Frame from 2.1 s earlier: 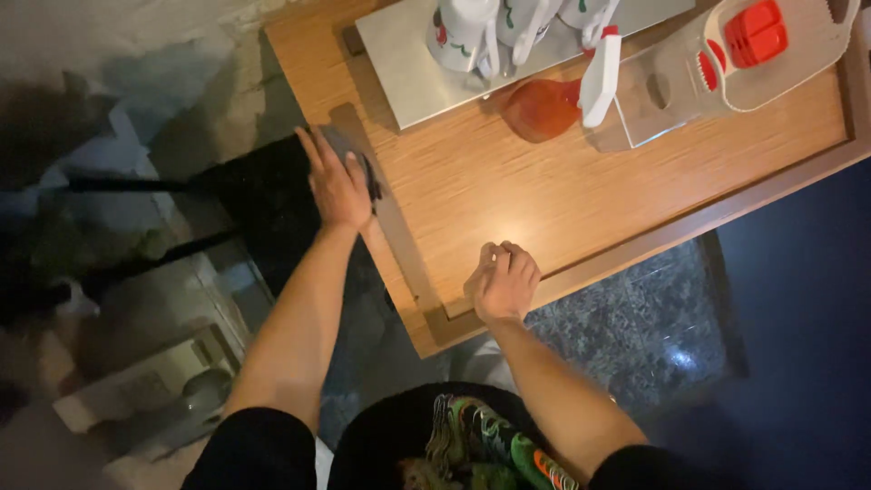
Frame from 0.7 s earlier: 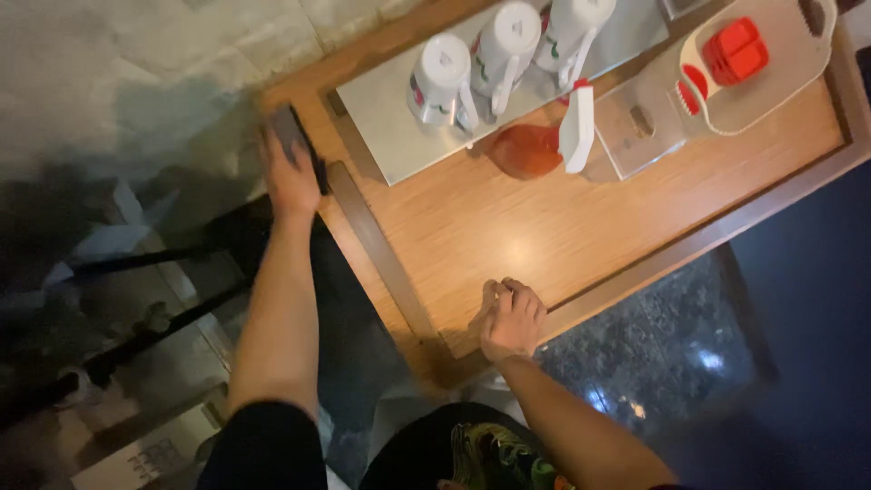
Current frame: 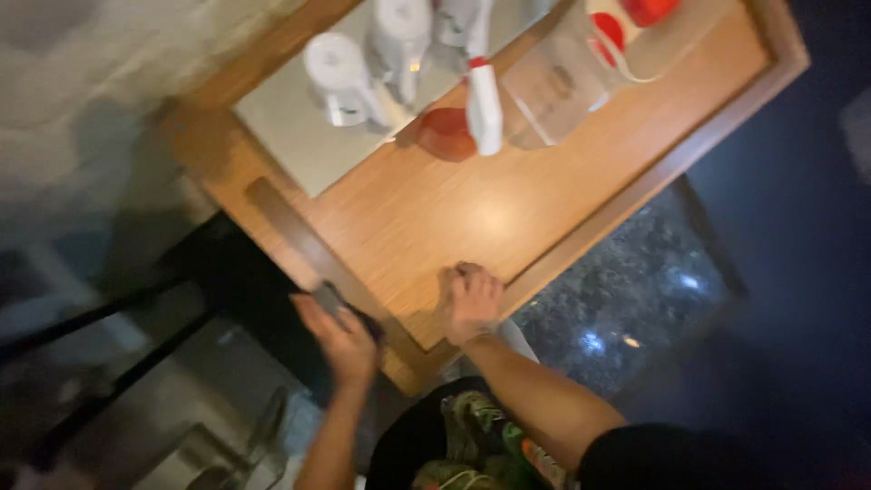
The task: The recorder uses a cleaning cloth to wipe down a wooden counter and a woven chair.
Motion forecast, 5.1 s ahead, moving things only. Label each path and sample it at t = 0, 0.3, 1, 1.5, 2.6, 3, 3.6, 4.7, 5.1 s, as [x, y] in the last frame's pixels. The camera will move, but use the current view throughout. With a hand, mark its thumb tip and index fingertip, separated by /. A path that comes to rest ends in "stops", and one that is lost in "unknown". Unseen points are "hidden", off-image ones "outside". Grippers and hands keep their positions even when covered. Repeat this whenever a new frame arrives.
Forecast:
dark grey cleaning cloth: [343, 308] [326, 302] [542, 279] [652, 245] [730, 118] [716, 174] [545, 211] [587, 173] [451, 221]
left hand: [341, 306]/[305, 292] [334, 304]/[294, 294] [543, 295]/[524, 269] [638, 247]/[645, 200] [710, 153]/[718, 126] [713, 194]/[717, 162] [544, 216]/[543, 192] [505, 248]/[494, 252] [507, 256]/[493, 260]
right hand: [448, 294]/[452, 264] [446, 294]/[449, 268] [653, 314]/[649, 301] [666, 261]/[680, 211] [738, 136]/[718, 120] [719, 193]/[710, 159] [557, 214]/[542, 168] [612, 171]/[580, 168] [477, 222]/[442, 220]

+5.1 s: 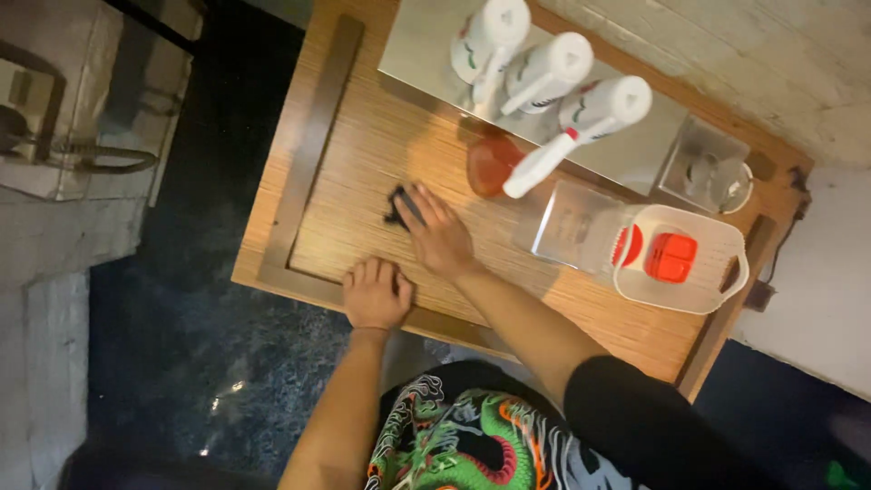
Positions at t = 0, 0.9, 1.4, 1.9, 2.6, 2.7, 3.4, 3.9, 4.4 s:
dark grey cleaning cloth: [403, 207] [393, 156] [354, 196] [353, 137] [484, 299] [530, 316] [702, 298] [712, 284] [741, 244]
left hand: [402, 276]/[391, 268] [401, 276]/[388, 265] [407, 283]/[396, 270] [405, 283]/[393, 272] [407, 286]/[396, 276] [408, 284]/[394, 272] [592, 340]/[595, 307] [581, 338]/[584, 302] [582, 337]/[582, 304]
right hand: [416, 231]/[399, 197] [397, 179]/[399, 142] [372, 216]/[354, 192] [363, 162]/[352, 130] [493, 317]/[482, 294] [549, 336]/[533, 311] [688, 309]/[720, 293] [705, 288]/[729, 271] [726, 260]/[755, 237]

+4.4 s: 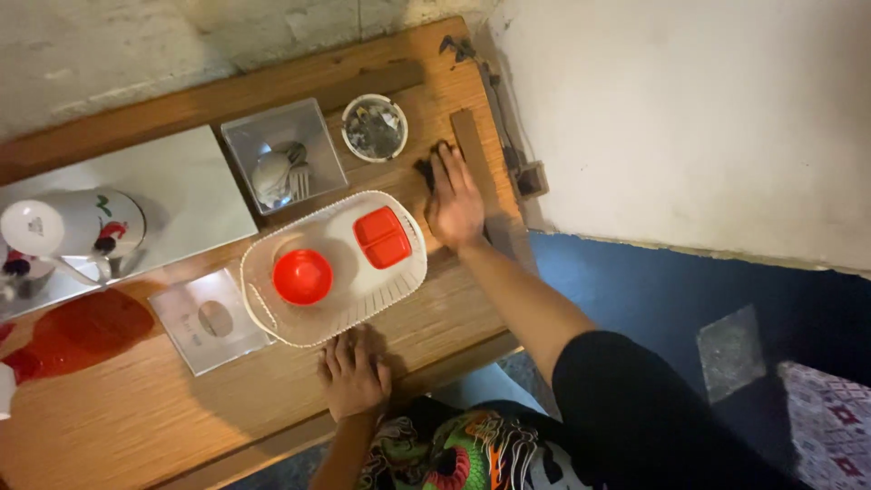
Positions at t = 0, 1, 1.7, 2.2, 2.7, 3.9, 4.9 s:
dark grey cleaning cloth: [433, 166] [421, 168] [492, 247] [483, 223] [451, 152] outside outside
left hand: [380, 356]/[358, 327] [377, 361]/[356, 325] [378, 360]/[356, 327] [380, 360]/[355, 330] [379, 361]/[353, 327] outside outside
right hand: [438, 190]/[435, 153] [423, 195]/[428, 161] [493, 267]/[499, 237] [486, 243]/[490, 209] [458, 180]/[466, 137] outside outside

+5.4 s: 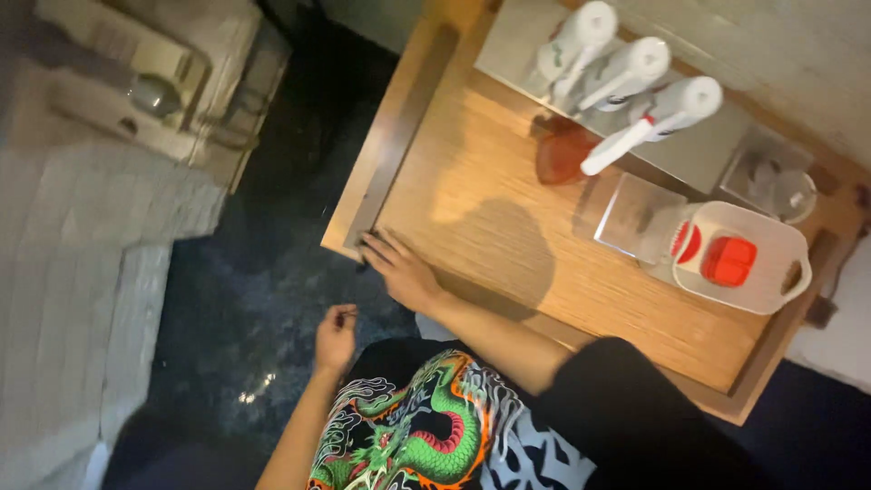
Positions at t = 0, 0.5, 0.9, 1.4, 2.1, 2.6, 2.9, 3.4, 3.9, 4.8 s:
dark grey cleaning cloth: [367, 248] [446, 248] [422, 111] [492, 212] [436, 166] [514, 148] [543, 157] [476, 137] [428, 173] [607, 347]
orange spray bottle with white trigger: [578, 150] [578, 150] [578, 150] [578, 150] [578, 150] [579, 167] [597, 192] stops
left hand: [356, 308]/[357, 304] [359, 193]/[343, 179] [359, 188]/[345, 178] [353, 190]/[338, 185] stops
right hand: [386, 273]/[361, 246] [451, 272]/[443, 241] [419, 133]/[427, 101] [481, 219]/[495, 198] [445, 186]/[458, 159] [510, 162]/[531, 139] [532, 166]/[555, 150] [463, 157]/[473, 134] [430, 200]/[438, 175] [586, 340]/[618, 356]

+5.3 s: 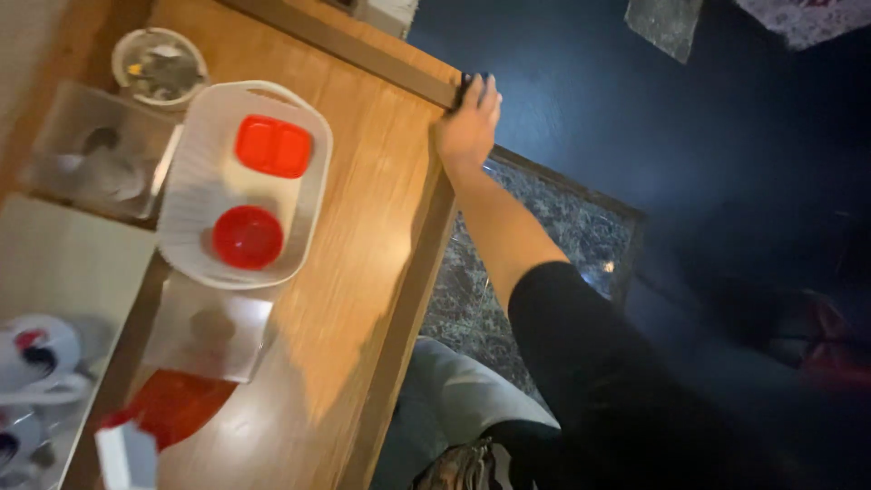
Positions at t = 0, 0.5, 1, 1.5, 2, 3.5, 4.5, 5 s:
dark grey cleaning cloth: [468, 90] [443, 138] [316, 389] outside outside outside outside outside
right hand: [438, 121]/[478, 76] [430, 159]/[454, 125] [342, 396]/[323, 372] outside outside outside outside outside

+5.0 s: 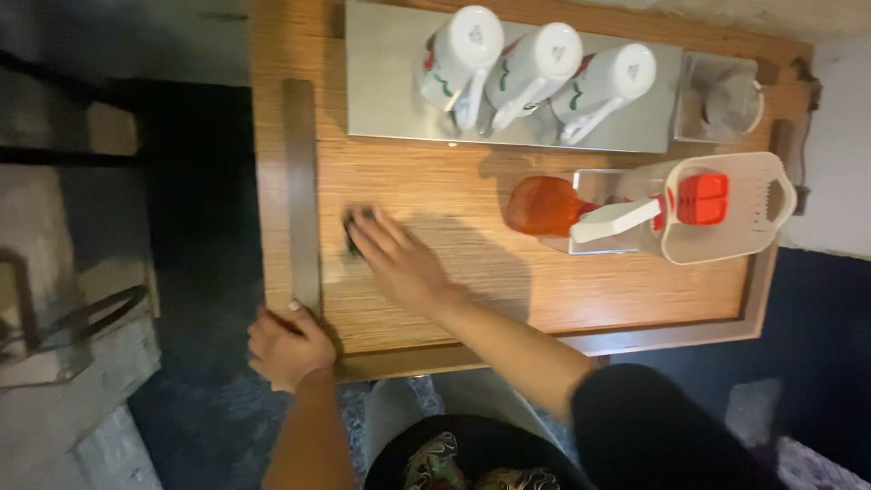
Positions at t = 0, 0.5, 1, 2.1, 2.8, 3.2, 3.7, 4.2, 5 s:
dark grey cleaning cloth: [355, 230] [387, 188] [531, 294] [425, 254] [520, 306] [402, 264] [557, 162] [543, 334] [745, 424]
left hand: [293, 299]/[263, 304] [296, 299]/[264, 302] [294, 302]/[264, 306] [409, 358]/[408, 340] [498, 322]/[503, 292] [380, 296]/[376, 269] [539, 184]/[528, 134] [509, 303]/[507, 280] [751, 403]/[736, 379]
right hand: [379, 258]/[354, 225] [405, 207]/[385, 177] [543, 311]/[529, 300] [454, 280]/[421, 254] [522, 339]/[524, 308] [431, 277]/[404, 268] [588, 169]/[581, 126] [585, 401]/[599, 356] [755, 453]/[752, 436]

